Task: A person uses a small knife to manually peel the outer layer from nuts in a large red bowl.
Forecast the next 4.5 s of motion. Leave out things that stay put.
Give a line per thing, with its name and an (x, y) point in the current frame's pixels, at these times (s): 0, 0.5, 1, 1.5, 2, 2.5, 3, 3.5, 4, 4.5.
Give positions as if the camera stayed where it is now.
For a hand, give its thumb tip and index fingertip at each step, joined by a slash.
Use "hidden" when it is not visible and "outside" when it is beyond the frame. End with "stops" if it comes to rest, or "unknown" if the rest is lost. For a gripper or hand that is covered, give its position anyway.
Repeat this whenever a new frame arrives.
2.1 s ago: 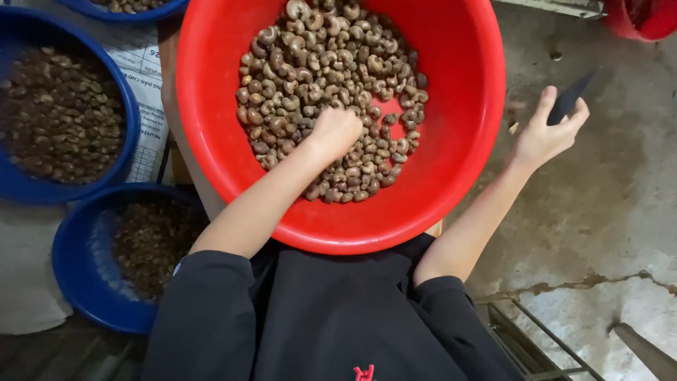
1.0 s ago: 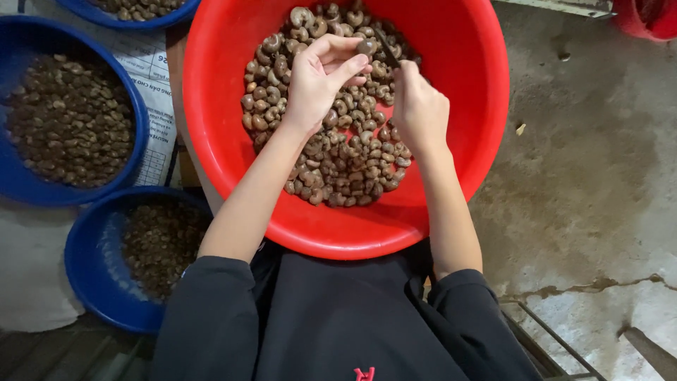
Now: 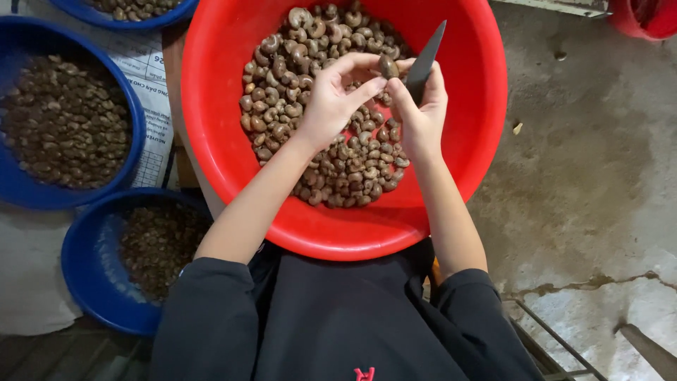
small dark knife: (421, 68) (400, 62) (407, 63) (410, 72) (404, 77) (425, 73) (387, 80) (395, 75) (480, 58) (581, 104)
brown cashew nut: (387, 67) (377, 55) (381, 65) (386, 69) (378, 62) (398, 90) (368, 57) (367, 55) hidden hidden
left hand: (384, 83)/(389, 66) (373, 67)/(377, 52) (380, 78)/(379, 60) (384, 83)/(383, 66) (371, 70)/(372, 65) (391, 105)/(393, 85) (369, 68)/(369, 50) (363, 67)/(363, 50) (344, 77)/(365, 84) (299, 20)/(302, 56)
right hand: (391, 79)/(399, 73) (405, 79)/(399, 73) (415, 78)/(412, 71) (416, 84)/(412, 76) (411, 88)/(404, 78) (397, 90)/(400, 81) (394, 95)/(394, 80) (401, 90)/(401, 78) (451, 65)/(455, 70) (573, 95)/(576, 100)

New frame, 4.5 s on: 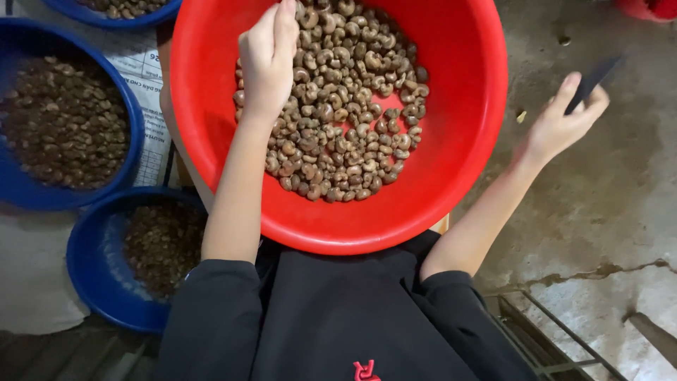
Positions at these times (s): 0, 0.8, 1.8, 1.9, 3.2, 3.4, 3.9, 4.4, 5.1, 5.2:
small dark knife: (585, 88) (429, 21) (374, 38) (365, 41) (371, 45) (374, 44) (376, 42) (407, 36) (382, 42) (386, 41)
brown cashew nut: hidden hidden (342, 21) (348, 21) (342, 23) (345, 24) (348, 21) (381, 57) (359, 23) (359, 22)
left hand: (288, 8)/(293, 47) (309, 50)/(318, 52) (343, 34)/(340, 9) (344, 33)/(341, 13) (345, 36)/(341, 25) (347, 36)/(339, 20) (349, 31)/(343, 19) (380, 69)/(383, 54) (353, 37)/(351, 27) (356, 36)/(353, 21)
right hand: (576, 79)/(579, 84) (417, 29)/(420, 27) (379, 55)/(383, 49) (376, 62)/(379, 55) (381, 60)/(388, 65) (384, 60)/(388, 58) (385, 60)/(388, 56) (390, 54)/(387, 44) (388, 57)/(390, 51) (392, 57)/(393, 49)

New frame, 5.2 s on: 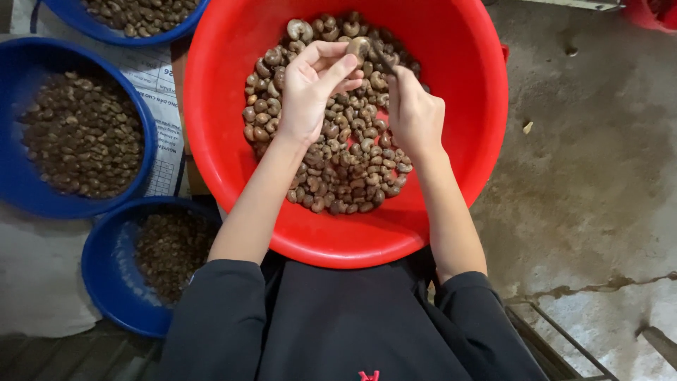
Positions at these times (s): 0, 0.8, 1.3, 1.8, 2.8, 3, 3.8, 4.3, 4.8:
small dark knife: (386, 64) (377, 70) (414, 52) (417, 65) (387, 72) (393, 69) (410, 73) (390, 69) (415, 62)
brown cashew nut: (359, 49) (361, 58) (378, 81) (382, 68) (368, 66) (369, 63) (385, 77) (369, 60) (388, 88)
left hand: (355, 62)/(353, 47) (363, 72)/(357, 60) (374, 88)/(377, 74) (379, 82)/(378, 45) (367, 79)/(369, 66) (364, 75)/(367, 61) (376, 86)/(378, 87) (364, 71)/(369, 76) (389, 98)/(390, 96)
right hand: (392, 79)/(393, 71) (386, 85)/(387, 77) (405, 68)/(400, 73) (385, 82)/(396, 78) (395, 87)/(395, 80) (400, 87)/(396, 84) (396, 82)/(390, 69) (397, 86)/(398, 92) (395, 81)/(391, 77)

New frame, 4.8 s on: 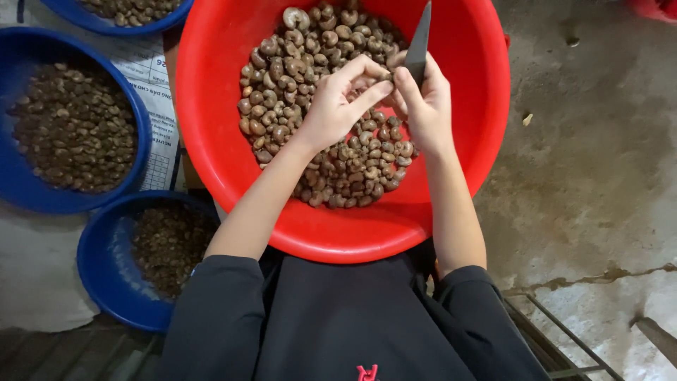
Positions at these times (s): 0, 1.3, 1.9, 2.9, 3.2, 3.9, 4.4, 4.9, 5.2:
small dark knife: (417, 50) (480, 22) (382, 48) (382, 58) (386, 53) (416, 60) (385, 60) (398, 50) (395, 64)
brown cashew nut: hidden hidden (363, 34) (352, 31) (359, 38) (388, 68) (371, 53) (367, 44) (373, 56)
left hand: (390, 88)/(390, 86) (388, 98)/(393, 90) (361, 49)/(362, 24) (348, 44)/(346, 25) (357, 50)/(356, 31) (385, 78)/(392, 65) (367, 60)/(372, 56) (369, 63)/(365, 50) (375, 70)/(373, 58)
right hand: (396, 69)/(392, 65) (459, 33)/(460, 47) (392, 65)/(392, 58) (387, 75)/(389, 68) (393, 69)/(396, 68) (399, 70)/(393, 55) (395, 76)/(393, 63) (406, 70)/(406, 57) (403, 78)/(400, 68)

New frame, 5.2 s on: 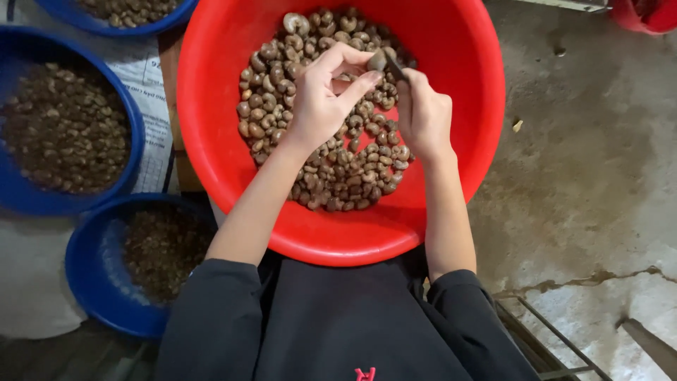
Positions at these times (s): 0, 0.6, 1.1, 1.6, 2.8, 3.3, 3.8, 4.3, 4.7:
small dark knife: (396, 70) (432, 60) (400, 55) (398, 57) (542, 78) (563, 55) (475, 38) (372, 62) (369, 75)
brown cashew nut: (377, 62) (394, 69) (376, 63) (371, 62) hidden hidden hidden hidden hidden
left hand: (378, 76)/(376, 64) (391, 87)/(392, 59) (375, 78)/(377, 60) (370, 73)/(373, 60) (359, 65)/(354, 94) (369, 76)/(376, 76) (395, 87)/(386, 81) (351, 61)/(349, 44) (344, 63)/(341, 48)
right hand: (404, 84)/(400, 74) (398, 77)/(410, 64) (409, 71)/(409, 68) (406, 77)/(407, 69) (517, 73)/(516, 72) (543, 53)/(542, 44) (460, 42)/(458, 44) (380, 83)/(390, 87) (382, 83)/(385, 82)

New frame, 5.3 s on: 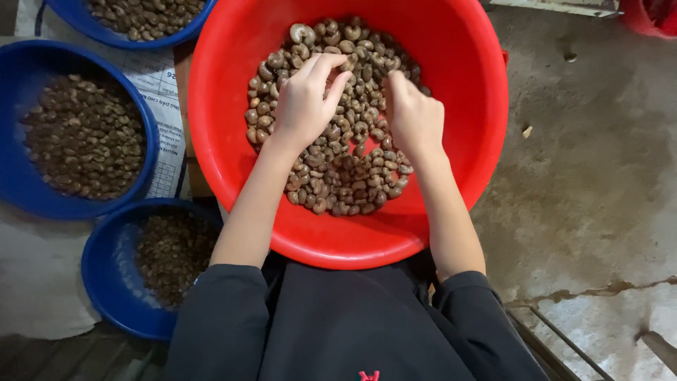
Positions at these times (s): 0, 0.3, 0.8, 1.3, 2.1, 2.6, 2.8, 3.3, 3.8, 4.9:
small dark knife: (383, 71) (383, 69) (383, 69) (401, 64) (383, 66) (382, 70) (383, 69) (401, 65) (408, 77) (381, 76)
brown cashew nut: (347, 64) (345, 62) (350, 56) (376, 85) (354, 57) (351, 60) (360, 66) (381, 98) (378, 77) (360, 67)
left hand: (348, 74)/(344, 60) (347, 73)/(342, 59) (346, 67)/(344, 55) (370, 93)/(373, 79) (355, 70)/(354, 62) (351, 74)/(347, 63) (358, 78)/(355, 65) (376, 105)/(381, 90) (371, 88)/(377, 69) (359, 79)/(364, 70)
right hand: (387, 83)/(393, 87) (389, 83)/(398, 89) (391, 84)/(398, 89) (386, 87)/(383, 78) (389, 85)/(389, 76) (388, 86)/(390, 77) (390, 85)/(394, 78) (383, 87)/(380, 81) (382, 87)/(386, 89) (387, 94)/(385, 83)

